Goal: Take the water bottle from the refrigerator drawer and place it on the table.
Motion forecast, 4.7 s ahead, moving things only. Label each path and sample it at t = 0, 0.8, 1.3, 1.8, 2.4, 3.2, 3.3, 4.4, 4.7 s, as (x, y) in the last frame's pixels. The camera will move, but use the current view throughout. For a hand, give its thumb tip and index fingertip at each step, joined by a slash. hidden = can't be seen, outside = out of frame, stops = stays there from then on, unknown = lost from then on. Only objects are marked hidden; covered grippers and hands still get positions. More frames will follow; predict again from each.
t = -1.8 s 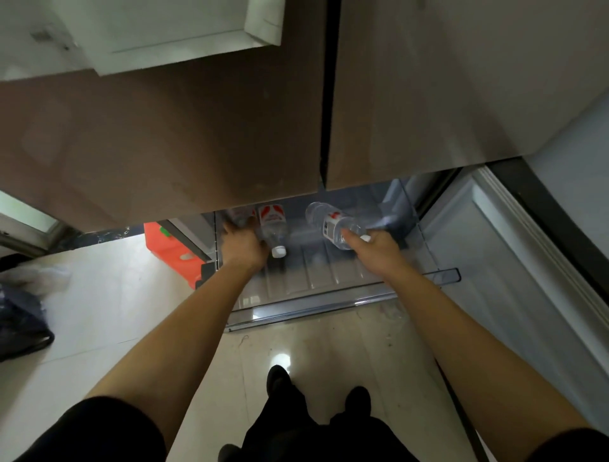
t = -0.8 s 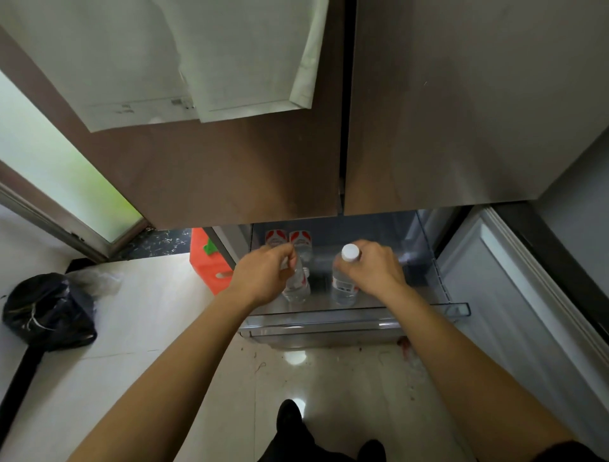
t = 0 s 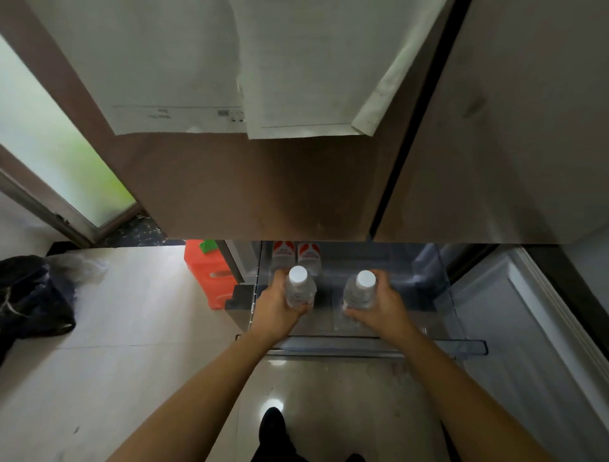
clear water bottle with red label: (300, 289) outside hidden hidden hidden hidden hidden hidden hidden
clear water bottle with red label: (360, 295) (38, 439) hidden hidden hidden outside outside outside outside
right hand: (344, 314)/(363, 275) outside unknown

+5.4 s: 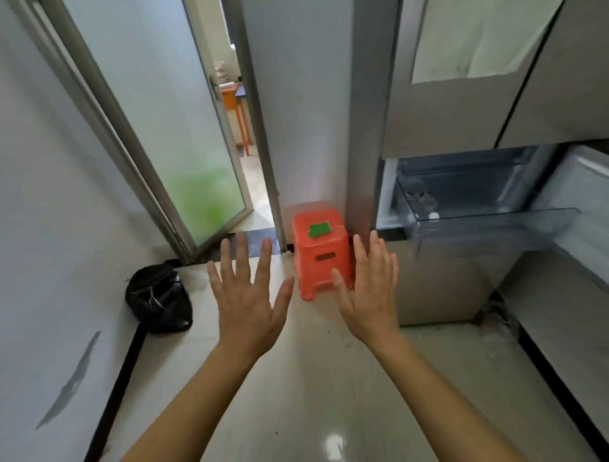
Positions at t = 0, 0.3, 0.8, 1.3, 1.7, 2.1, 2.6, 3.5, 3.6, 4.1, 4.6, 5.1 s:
clear water bottle with red label: (417, 202) (417, 202) (417, 202) (417, 202) (417, 202) (414, 201) (424, 197) (445, 204) (446, 203) (441, 197) (420, 180) (429, 300)
clear water bottle with red label: (427, 204) (427, 204) (427, 204) (427, 204) (427, 204) (455, 213) (458, 209) (476, 204) (475, 204) (480, 200) (455, 170) (411, 251)
left hand: (288, 277)/(267, 243) (382, 237)/(364, 209) (437, 195)/(428, 178) (434, 208)/(421, 198) (439, 207)/(428, 198) (432, 223)/(421, 212) (439, 218)/(429, 213) (464, 207)/(437, 199) (464, 207)/(435, 198) (455, 196)/(427, 192) (430, 166)/(406, 165) (419, 261)/(381, 304)
right hand: (337, 268)/(358, 235) (420, 244)/(443, 218) (480, 199)/(500, 187) (442, 217)/(433, 208) (444, 218)/(427, 210) (480, 235)/(472, 241) (482, 224)/(466, 222) (475, 205)/(484, 184) (471, 209)/(486, 186) (477, 196)/(490, 185) (461, 156)/(458, 141) (414, 247)/(392, 225)

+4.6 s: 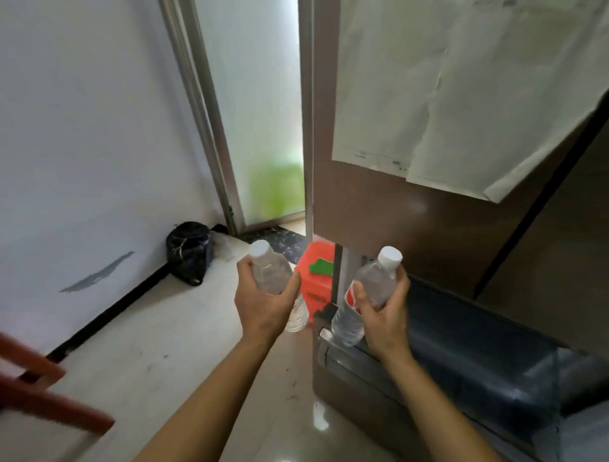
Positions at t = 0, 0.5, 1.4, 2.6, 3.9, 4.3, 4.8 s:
clear water bottle with red label: (278, 284) outside outside outside outside outside outside
clear water bottle with red label: (366, 295) (132, 360) outside outside outside stops
left hand: (299, 273)/(263, 257) outside outside outside outside outside outside
right hand: (355, 283)/(389, 260) (89, 362)/(113, 320) outside outside outside outside outside

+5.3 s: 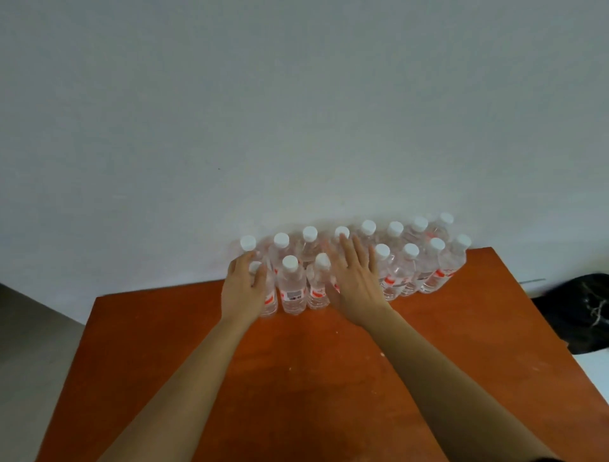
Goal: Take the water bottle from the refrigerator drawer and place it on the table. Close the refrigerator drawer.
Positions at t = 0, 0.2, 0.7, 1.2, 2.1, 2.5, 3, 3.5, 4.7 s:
left hand: (266, 262)/(257, 253) (285, 252)/(283, 261) outside unknown
right hand: (327, 277)/(327, 235) (366, 276)/(369, 251) outside unknown

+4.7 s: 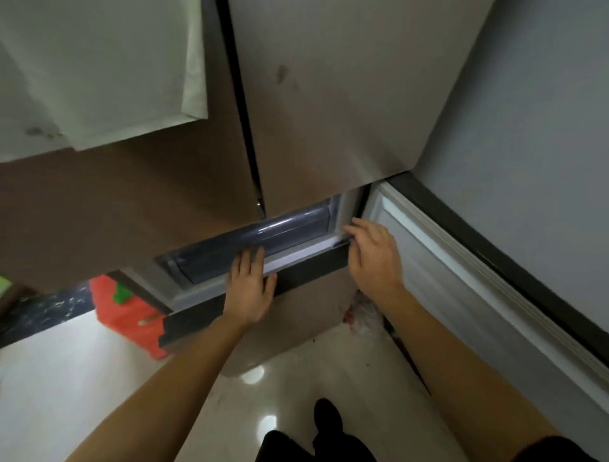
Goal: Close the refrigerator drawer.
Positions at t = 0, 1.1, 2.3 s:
lower refrigerator door with white lining: (495, 310) (514, 408) (261, 294)
left hand: (271, 274)/(259, 250) (501, 373)/(461, 327) (136, 353)/(122, 318)
right hand: (356, 243)/(346, 228) (547, 373)/(517, 340) (225, 309)/(261, 268)

